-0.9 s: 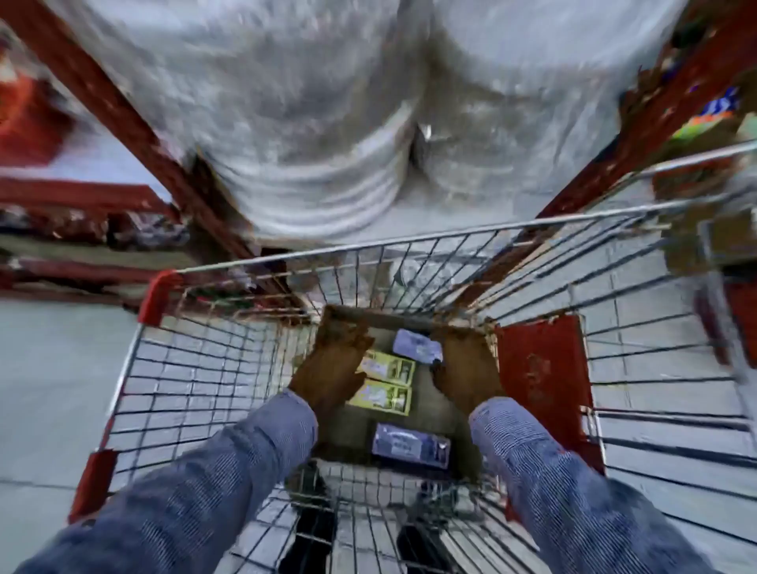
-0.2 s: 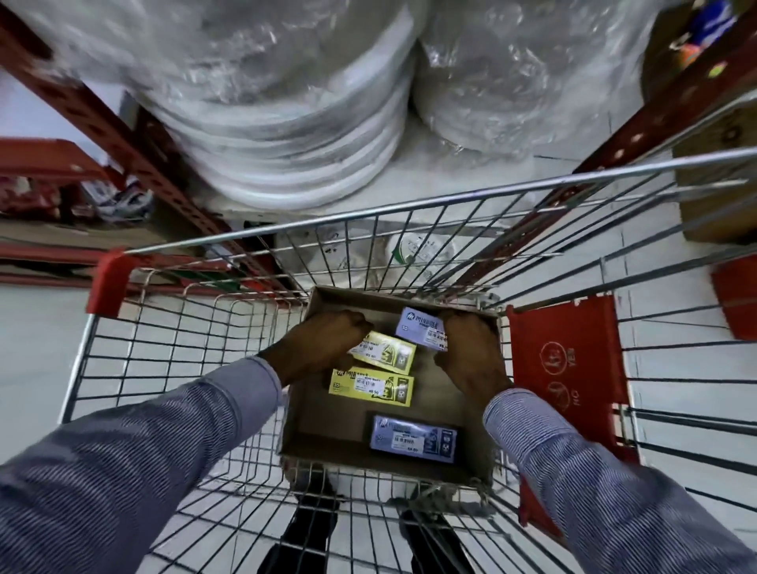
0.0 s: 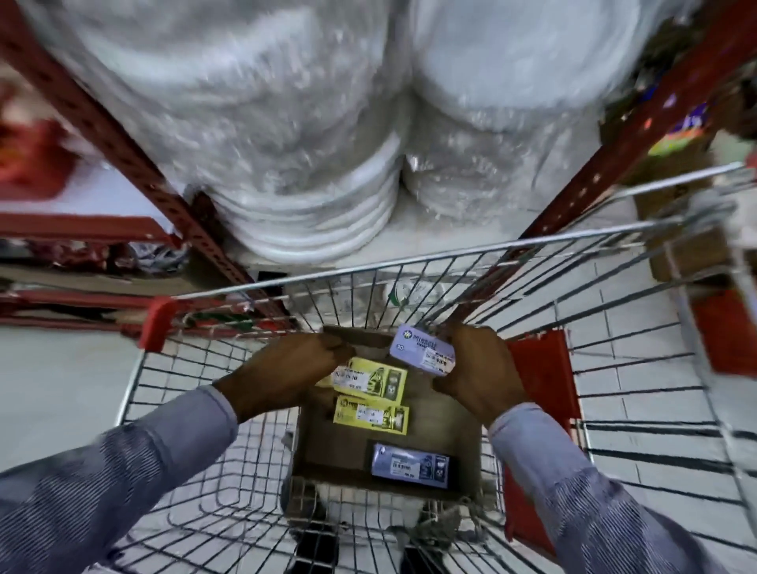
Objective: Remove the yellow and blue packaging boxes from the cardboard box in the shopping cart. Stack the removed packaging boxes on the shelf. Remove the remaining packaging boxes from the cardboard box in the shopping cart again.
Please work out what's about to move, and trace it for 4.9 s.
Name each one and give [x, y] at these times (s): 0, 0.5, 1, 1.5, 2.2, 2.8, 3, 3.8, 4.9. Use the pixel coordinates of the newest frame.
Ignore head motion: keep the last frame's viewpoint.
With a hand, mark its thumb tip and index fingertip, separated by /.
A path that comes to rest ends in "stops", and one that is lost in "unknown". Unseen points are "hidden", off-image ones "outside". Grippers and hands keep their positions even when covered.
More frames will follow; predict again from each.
yellow packaging box: [371, 415] [371, 415] [371, 415] [371, 415] [371, 415] [371, 415] [371, 415] [382, 416] [97, 31]

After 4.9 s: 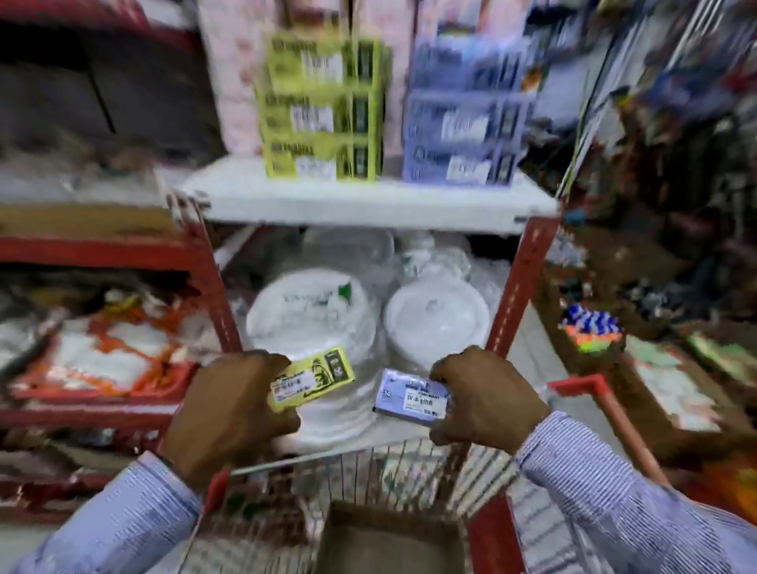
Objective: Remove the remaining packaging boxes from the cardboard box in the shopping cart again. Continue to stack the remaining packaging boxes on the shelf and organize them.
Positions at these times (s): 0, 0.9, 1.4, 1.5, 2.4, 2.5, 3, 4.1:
yellow packaging box: [310, 379] [312, 17] [324, 50] [322, 52] [311, 77] stops
blue packaging box: [415, 398] outside outside [470, 3] outside outside outside [497, 5]
left hand: [296, 432]/[281, 390] [305, 58]/[302, 9] [306, 56]/[315, 13] [303, 51]/[315, 13] [281, 109]/[270, 31] [279, 105]/[270, 31] [388, 98]/[393, 6] [446, 110]/[460, 32]
right hand: [428, 439]/[441, 393] [490, 60]/[496, 6] [487, 69]/[486, 36] [488, 79]/[486, 46] [316, 104]/[313, 21] [317, 104]/[312, 22] [443, 98]/[469, 7] [486, 103]/[507, 24]

